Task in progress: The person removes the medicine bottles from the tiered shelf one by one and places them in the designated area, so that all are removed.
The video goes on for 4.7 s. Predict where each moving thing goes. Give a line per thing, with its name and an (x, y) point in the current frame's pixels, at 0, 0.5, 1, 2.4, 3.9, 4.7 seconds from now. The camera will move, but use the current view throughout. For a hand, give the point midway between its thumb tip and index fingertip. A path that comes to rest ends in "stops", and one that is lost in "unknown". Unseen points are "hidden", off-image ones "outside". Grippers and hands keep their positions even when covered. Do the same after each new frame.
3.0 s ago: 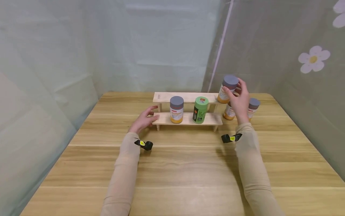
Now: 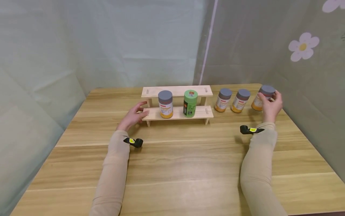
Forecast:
right hand: (261, 90) (258, 94) (258, 95) (264, 84) (216, 80) (196, 89)

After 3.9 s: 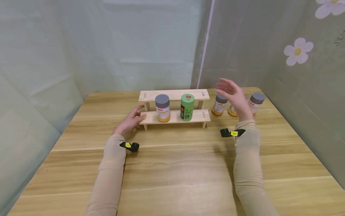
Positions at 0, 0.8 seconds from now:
right hand: (213, 84) (193, 92)

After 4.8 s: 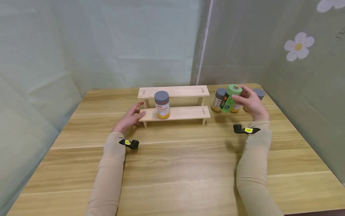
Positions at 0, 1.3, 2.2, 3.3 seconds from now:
green medicine bottle: (231, 98) (229, 108) (226, 111) (225, 111)
right hand: (227, 92) (224, 102) (221, 105) (223, 93)

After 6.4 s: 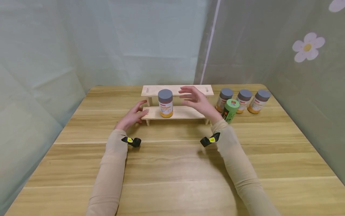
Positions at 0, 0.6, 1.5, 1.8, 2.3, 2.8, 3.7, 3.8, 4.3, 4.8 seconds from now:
white and orange medicine bottle with gray cap: (166, 103) (166, 103) (166, 104) (166, 103) (166, 104) (166, 105) (166, 105) (167, 105) (171, 104) (182, 107)
right hand: (176, 95) (170, 98) (162, 101) (160, 102) (160, 101) (160, 102) (160, 103) (161, 103) (165, 101) (176, 104)

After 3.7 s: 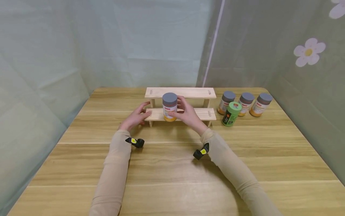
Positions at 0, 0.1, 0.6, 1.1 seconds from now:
white and orange medicine bottle with gray cap: (170, 107) (170, 107) (174, 105) (185, 108)
right hand: (164, 104) (164, 104) (169, 103) (179, 105)

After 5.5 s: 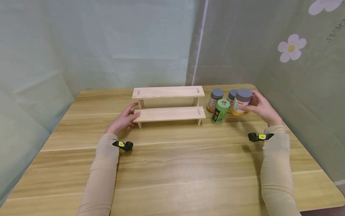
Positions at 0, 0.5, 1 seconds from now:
white and orange medicine bottle with gray cap: (241, 103) (238, 109) (238, 111)
right hand: (236, 100) (234, 106) (233, 109)

